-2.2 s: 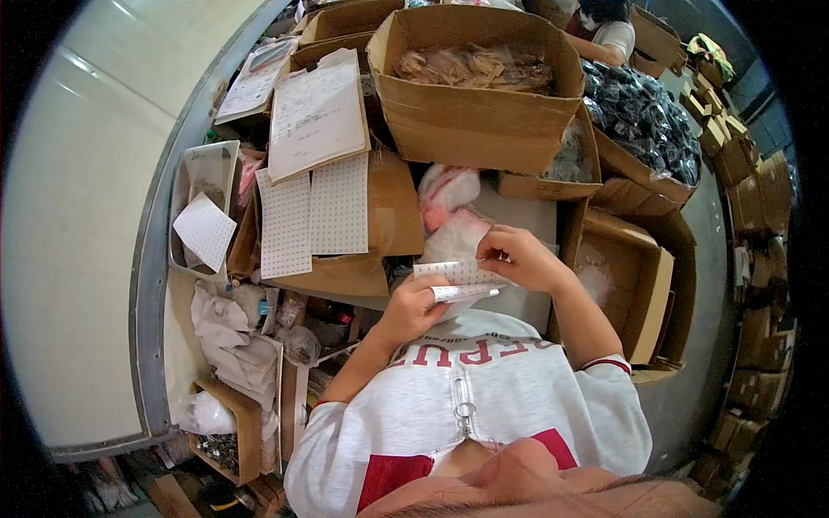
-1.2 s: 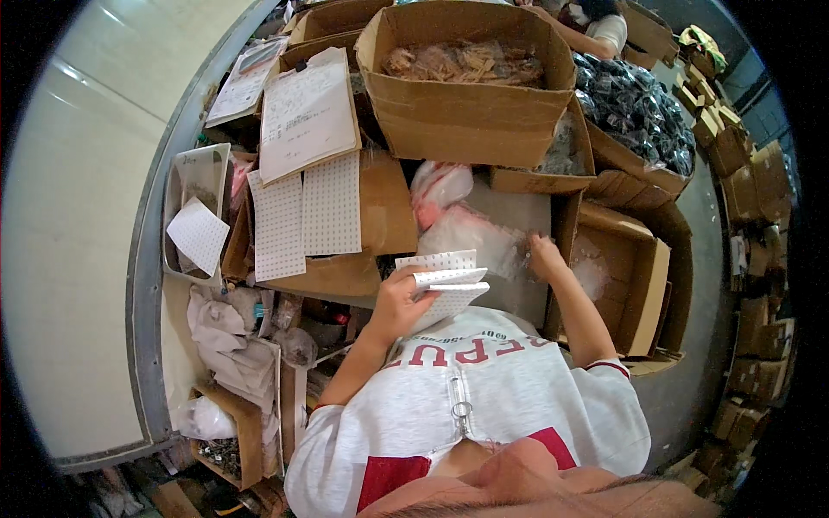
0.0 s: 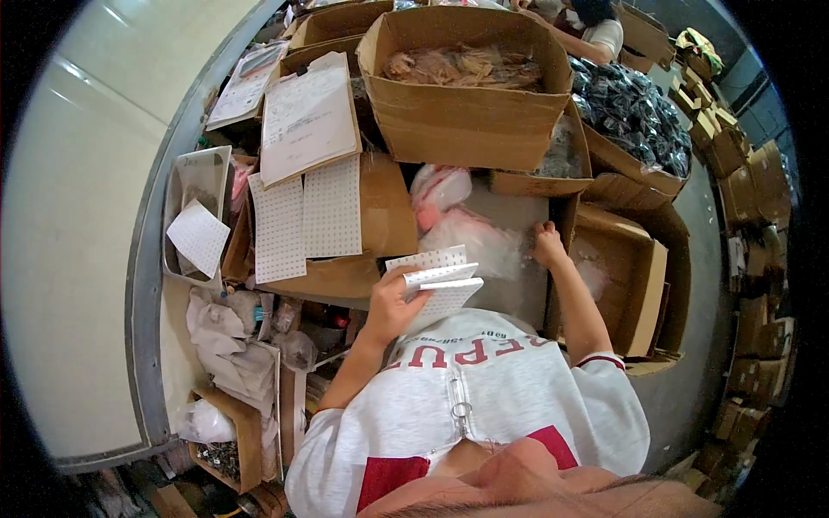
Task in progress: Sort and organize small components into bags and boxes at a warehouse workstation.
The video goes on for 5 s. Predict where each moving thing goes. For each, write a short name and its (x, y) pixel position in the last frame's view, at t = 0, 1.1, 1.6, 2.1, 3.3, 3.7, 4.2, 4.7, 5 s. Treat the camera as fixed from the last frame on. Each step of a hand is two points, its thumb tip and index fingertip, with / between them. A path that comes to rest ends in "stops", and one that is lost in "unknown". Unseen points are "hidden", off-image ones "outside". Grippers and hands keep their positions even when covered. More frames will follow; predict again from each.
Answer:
small clear plastic bags: (521, 250) (585, 276) (585, 276) (585, 276) hidden hidden hidden hidden hidden
small clear plastic bags: hidden hidden hidden (477, 252) (493, 267) (513, 259) (513, 259) (498, 269) (500, 271)
left hand: (428, 292)/(426, 276) (436, 279)/(432, 263) (427, 277)/(423, 266) (407, 274)/(402, 263) (422, 279)/(418, 264) (440, 291)/(436, 274) (446, 290)/(444, 272) (420, 280)/(414, 265) (419, 282)/(414, 266)
right hand: (531, 243)/(537, 223) (472, 277)/(473, 266) (463, 288)/(460, 283) (496, 254)/(497, 233) (486, 237)/(487, 231) (456, 274)/(452, 263) (460, 279)/(463, 270) (512, 258)/(512, 251) (516, 261)/(517, 250)

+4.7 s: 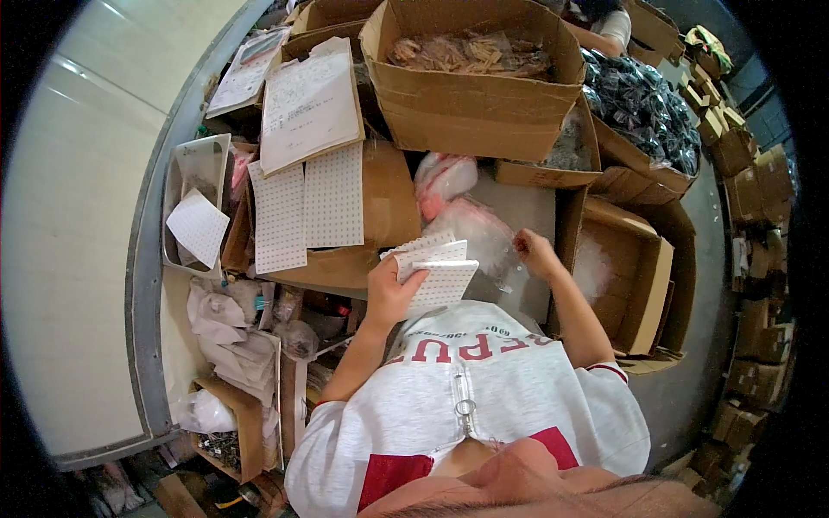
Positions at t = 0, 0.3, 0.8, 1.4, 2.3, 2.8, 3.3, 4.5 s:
white sticker label sheets: (435, 269) (435, 270) (433, 270) (459, 280) (454, 277) (449, 276) (447, 275) (442, 273)
small clear plastic bags: (503, 260) (505, 262) (506, 272) (510, 286) (505, 268) (510, 265) (519, 270) (517, 255)
left hand: (424, 271)/(418, 255) (423, 273)/(418, 256) (421, 273)/(416, 258) (451, 301)/(455, 286) (446, 294)/(447, 279) (441, 293)/(441, 279) (438, 295)/(437, 278) (433, 291)/(431, 275)
right hand: (517, 250)/(518, 242) (522, 252)/(523, 241) (496, 252)/(498, 246) (467, 261)/(463, 252) (521, 259)/(519, 247) (518, 249)/(520, 236) (510, 240)/(520, 235) (530, 251)/(535, 242)

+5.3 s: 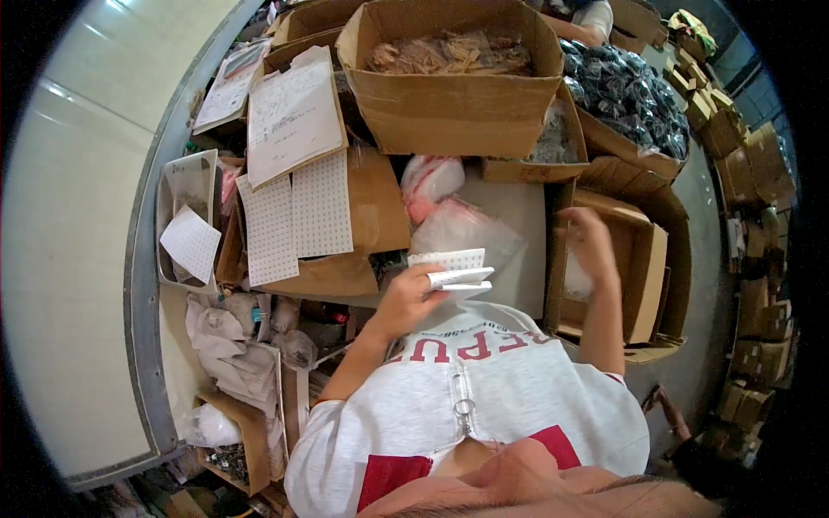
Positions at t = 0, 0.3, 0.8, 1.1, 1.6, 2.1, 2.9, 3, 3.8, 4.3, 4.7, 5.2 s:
white sticker label sheets: (453, 275) (465, 286) (450, 282) (434, 274) (429, 272) (434, 270) (434, 276) (434, 276) (430, 272) stops
small clear plastic bags: hidden hidden (478, 239) (490, 248) (485, 250) (492, 255) (508, 250) (508, 250) (505, 260) (505, 260) (499, 261) (514, 252)
left hand: (444, 293)/(445, 276) (456, 308)/(467, 292) (448, 306)/(448, 288) (428, 292)/(428, 277) (425, 291)/(421, 276) (426, 286)/(421, 270) (447, 289)/(442, 270) (447, 289)/(443, 270) (425, 284)/(417, 267) (423, 284)/(416, 267) (423, 277)/(416, 261) (422, 272)/(415, 255)
right hand: (574, 237)/(572, 219) (455, 269)/(449, 259) (500, 228)/(499, 223) (502, 246)/(506, 227) (497, 240)/(498, 226) (489, 234)/(492, 226) (444, 277)/(443, 269) (446, 277)/(446, 270) (520, 252)/(523, 233) (503, 235)/(506, 226) (484, 232)/(488, 223) (450, 272)/(446, 259)

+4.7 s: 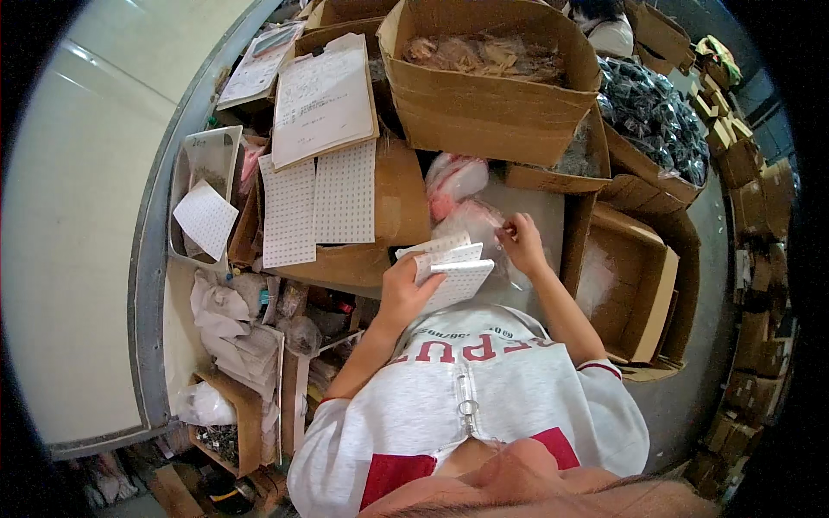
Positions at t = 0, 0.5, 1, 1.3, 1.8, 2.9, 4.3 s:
white sticker label sheets: (449, 267) (447, 269) (446, 259) (445, 263) (433, 260) (433, 261) (424, 262)
small clear plastic bags: (513, 265) (533, 258) (533, 258) (533, 258) (513, 264) (505, 265) (514, 263)
left hand: (440, 274)/(434, 257) (439, 268)/(434, 251) (441, 266)/(437, 250) (432, 262)/(424, 247) (418, 259)/(408, 245) (416, 260)/(408, 247) (406, 262)/(398, 248)
right hand: (501, 236)/(506, 227) (467, 272)/(465, 258) (463, 270)/(464, 259) (498, 256)/(500, 250) (528, 267)/(532, 249) (517, 256)/(518, 248) (521, 261)/(528, 250)

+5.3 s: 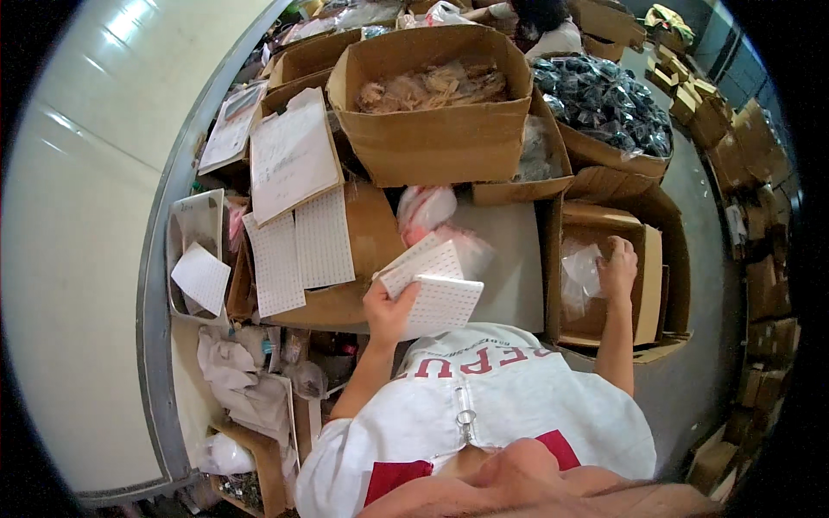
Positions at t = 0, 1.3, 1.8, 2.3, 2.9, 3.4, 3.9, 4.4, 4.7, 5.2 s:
white sticker label sheets: (431, 285) (473, 279) (446, 280) (456, 295) (424, 293) (420, 292) (416, 292) (427, 287) (434, 283) (437, 285)
small clear plastic bags: hidden hidden hidden hidden (467, 257) (477, 265) (480, 267) (488, 265) (490, 264) (565, 277)
left hand: (411, 284)/(403, 269) (474, 303)/(465, 284) (459, 307)/(458, 288) (465, 318)/(477, 305) (421, 308)/(418, 295) (416, 307)/(409, 294) (410, 306)/(404, 294) (419, 301)/(414, 287) (425, 295)/(420, 282) (419, 289)/(413, 274)
right hand: (603, 260)/(614, 243) (488, 307)/(496, 296) (459, 302)/(458, 294) (463, 287)/(457, 272) (491, 254)/(486, 239) (494, 263)/(499, 243) (497, 268)/(502, 261) (509, 261)/(518, 248) (509, 254)/(514, 248) (556, 257)/(562, 239)

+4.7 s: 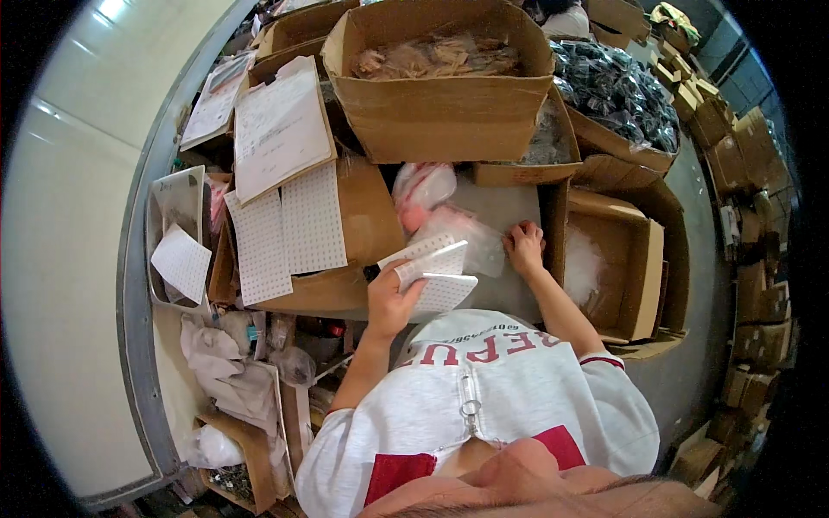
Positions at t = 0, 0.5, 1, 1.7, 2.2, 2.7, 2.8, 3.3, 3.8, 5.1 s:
white sticker label sheets: (433, 269) (436, 272) (443, 273) (439, 275) (400, 277) (391, 261) (401, 260) (416, 271) (438, 281) (442, 285)
small clear plastic bags: (490, 250) (573, 270) (580, 267) (580, 267) hidden hidden hidden hidden hidden hidden
small clear plastic bags: hidden hidden hidden hidden (458, 241) (476, 253) (472, 249) (482, 262) (489, 294) (489, 294)
left hand: (423, 282)/(417, 268) (417, 276)/(410, 259) (436, 291)/(418, 261) (430, 288)/(419, 265) (389, 279)/(375, 265) (391, 281)/(379, 271) (403, 280)/(391, 269) (409, 283)/(395, 269) (430, 295)/(417, 271) (430, 298)/(428, 282)
right hand: (508, 239)/(514, 233) (561, 246)/(568, 229) (474, 281)/(483, 276) (477, 275)/(475, 266) (483, 235)/(479, 227) (488, 240)/(489, 226) (472, 239)/(473, 225) (469, 247)/(473, 239) (457, 269)/(454, 248) (473, 276)/(468, 265)

